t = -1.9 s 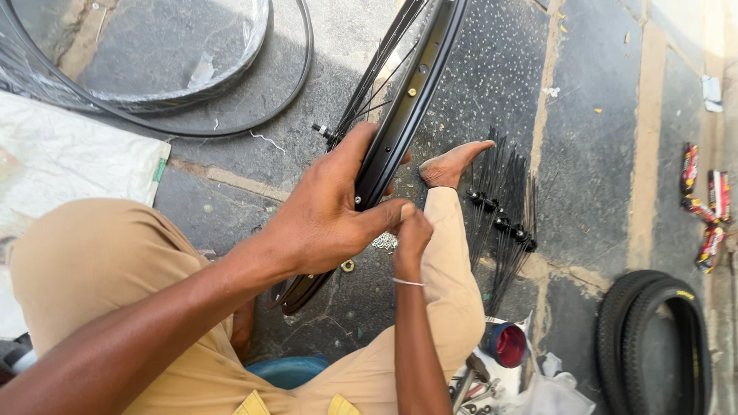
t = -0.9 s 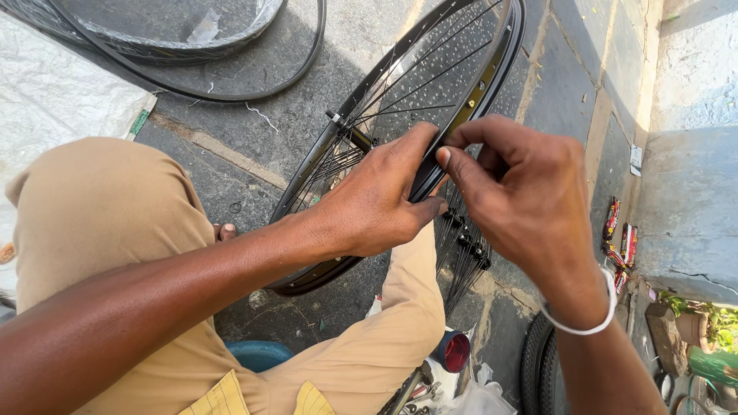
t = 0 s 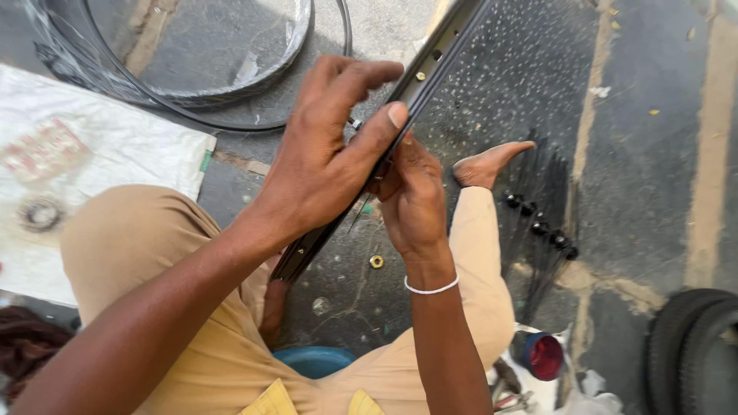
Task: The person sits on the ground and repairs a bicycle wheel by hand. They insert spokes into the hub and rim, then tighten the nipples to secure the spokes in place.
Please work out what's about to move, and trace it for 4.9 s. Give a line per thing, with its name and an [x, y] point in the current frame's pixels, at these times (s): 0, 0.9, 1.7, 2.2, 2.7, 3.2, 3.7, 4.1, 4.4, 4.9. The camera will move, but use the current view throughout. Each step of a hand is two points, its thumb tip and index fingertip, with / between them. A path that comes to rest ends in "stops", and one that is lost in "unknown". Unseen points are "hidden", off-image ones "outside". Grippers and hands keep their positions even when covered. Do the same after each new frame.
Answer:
black spoked bicycle wheel: [381, 133] [407, 143] [430, 134] [434, 134] [431, 126] [418, 113] [418, 121] [395, 125] [404, 119] [427, 103]
left hand: [397, 114]/[393, 95] [354, 111]/[362, 78] [398, 147]/[369, 87] [422, 189]/[401, 130] [429, 204]/[432, 127] [438, 194]/[433, 140] [452, 203]/[446, 163] [452, 203]/[442, 160] [460, 196]/[448, 160] [408, 141]/[416, 92]
right hand: [409, 134]/[379, 130] [373, 126]/[335, 136] [367, 160]/[372, 138] [385, 191]/[393, 184] [410, 249]/[419, 248] [418, 240]/[419, 243] [487, 156]/[485, 136] [440, 149]/[440, 107] [451, 150]/[466, 102] [416, 153]/[397, 133]

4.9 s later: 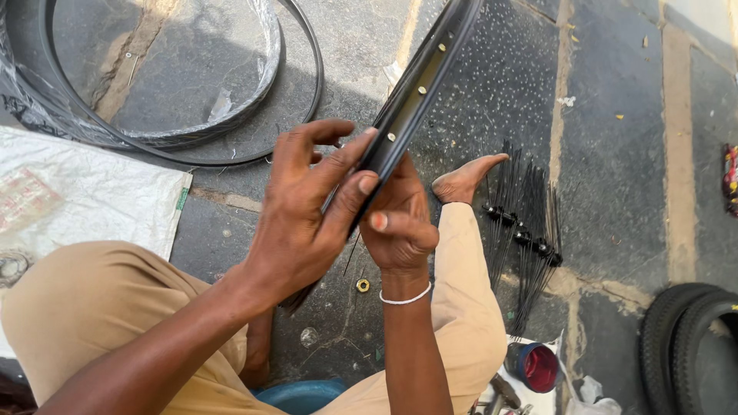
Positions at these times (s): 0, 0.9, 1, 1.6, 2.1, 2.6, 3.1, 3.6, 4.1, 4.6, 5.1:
black spoked bicycle wheel: [386, 138] [370, 154] [369, 156] [347, 166] [365, 193] [344, 180] [346, 170] [349, 170] [341, 162] [345, 166] [355, 171]
round metal spoke wrench: [362, 285] [362, 285] [362, 285] [362, 285] [359, 286] [326, 233] [276, 200] [270, 209] [271, 195] [270, 198] [298, 207]
left hand: [367, 179]/[371, 131] [298, 150]/[302, 125] [297, 151]/[300, 124] [266, 157]/[282, 157] [308, 182]/[321, 150] [250, 210]/[255, 180] [240, 193]/[233, 161] [237, 194]/[235, 185] [229, 180]/[227, 175] [234, 185]/[234, 180] [248, 192]/[248, 179]
right hand: [383, 184]/[363, 165] [302, 164]/[284, 156] [301, 165]/[284, 150] [339, 223]/[352, 211] [350, 292]/[357, 285] [305, 247]/[331, 231] [266, 226]/[273, 182] [254, 212]/[262, 182] [255, 218]/[266, 183] [251, 204]/[265, 167] [285, 212]/[298, 191]

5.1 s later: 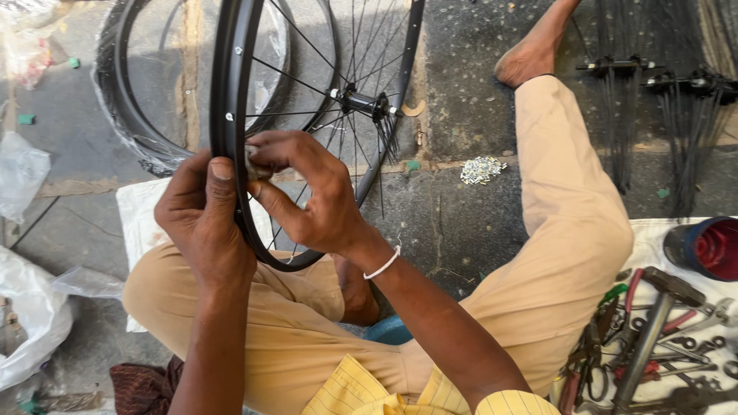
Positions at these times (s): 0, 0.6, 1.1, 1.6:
black spoked bicycle wheel: [321, 104] [338, 104] [317, 104] [338, 103]
left hand: [216, 168]/[225, 156] [320, 151]/[296, 122] [333, 170]/[301, 114] [347, 173]/[313, 126]
right hand: [262, 172]/[263, 149] [439, 216]/[443, 215] [369, 165]/[361, 146] [382, 115]/[387, 130]

